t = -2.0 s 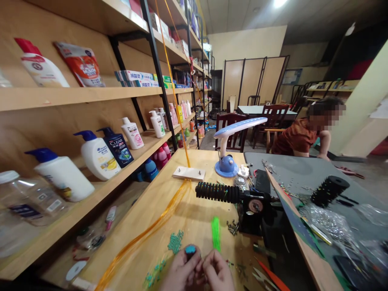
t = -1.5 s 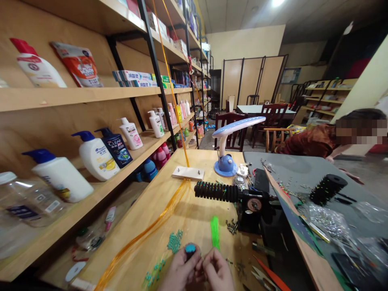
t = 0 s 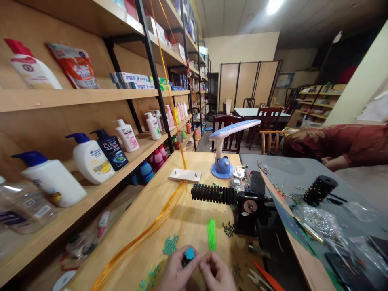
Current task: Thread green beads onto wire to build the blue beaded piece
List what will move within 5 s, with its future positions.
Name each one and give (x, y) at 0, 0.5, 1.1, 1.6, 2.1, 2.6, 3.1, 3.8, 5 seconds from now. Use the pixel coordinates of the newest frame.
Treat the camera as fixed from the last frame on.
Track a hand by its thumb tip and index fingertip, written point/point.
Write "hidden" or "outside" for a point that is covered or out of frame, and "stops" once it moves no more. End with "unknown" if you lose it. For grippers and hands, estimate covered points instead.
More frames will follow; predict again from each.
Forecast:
blue beaded piece: (189, 255) (188, 251) (187, 247) (196, 257) (193, 250) (193, 252) (195, 253) (193, 250) (192, 242)

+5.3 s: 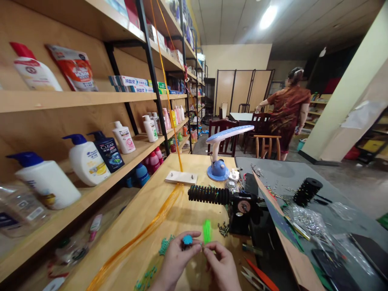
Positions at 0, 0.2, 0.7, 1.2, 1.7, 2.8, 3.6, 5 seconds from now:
blue beaded piece: (187, 240) (191, 245) (196, 254) (198, 256) (203, 262) (189, 246) (190, 244) (196, 253)
orange-handled tool: (263, 276) (263, 276) (263, 276) (263, 276) (263, 276) (255, 268) hidden (210, 256)
left hand: (203, 244)/(200, 234) (205, 248)/(203, 244) (207, 252)/(205, 260) (209, 253)/(209, 260) (204, 262)/(207, 268) (200, 248)/(195, 257) (202, 243)/(199, 252) (207, 254)/(202, 263)
right hand: (204, 247)/(203, 252) (209, 244)/(209, 252) (216, 255)/(215, 262) (211, 253)/(210, 265) (211, 249)/(207, 266) (255, 267)/(250, 265) unknown

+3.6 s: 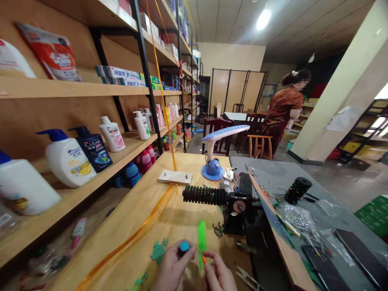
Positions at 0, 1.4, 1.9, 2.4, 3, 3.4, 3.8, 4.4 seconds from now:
blue beaded piece: (184, 247) (190, 256) (195, 256) (191, 254) (194, 255) (197, 261) (203, 273) (201, 271)
orange-handled tool: hidden (205, 259) (206, 260) (206, 262) (208, 265) (214, 271) (219, 282) (220, 285)
left hand: (197, 245)/(193, 255) (201, 256)/(196, 266) (196, 259)/(197, 265) (202, 256)/(198, 264) (206, 255)/(198, 265) (210, 263)/(204, 269) (216, 282)/(216, 279) (212, 279)/(210, 283)

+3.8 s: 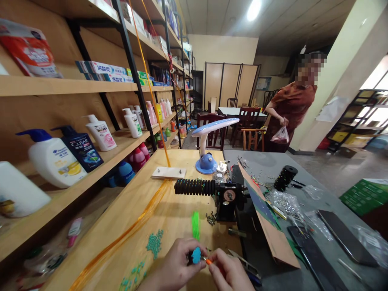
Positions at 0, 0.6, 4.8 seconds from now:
orange-handled tool: (209, 262) (210, 257) (245, 245)
black-handled pliers: (253, 279) (253, 279) (223, 282)
left hand: (208, 263)/(208, 261) (204, 260)/(202, 265) (209, 255)/(206, 267)
right hand: (208, 265)/(207, 270) (210, 269)/(211, 275) (236, 277)/(234, 267)

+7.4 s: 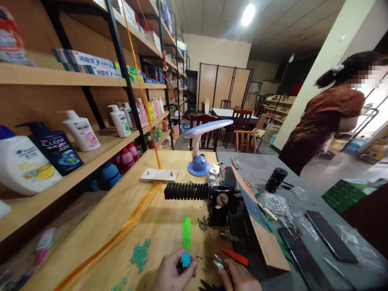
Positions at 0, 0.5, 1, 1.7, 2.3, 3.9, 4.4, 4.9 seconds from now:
blue beaded piece: (185, 259) (186, 252) (192, 235) (197, 233) (197, 233) (190, 235) hidden hidden
left hand: (199, 257)/(195, 269) (199, 251)/(196, 262) (203, 233)/(198, 244) (205, 231)/(202, 242) (204, 233)/(201, 242) (201, 234)/(197, 244) unknown

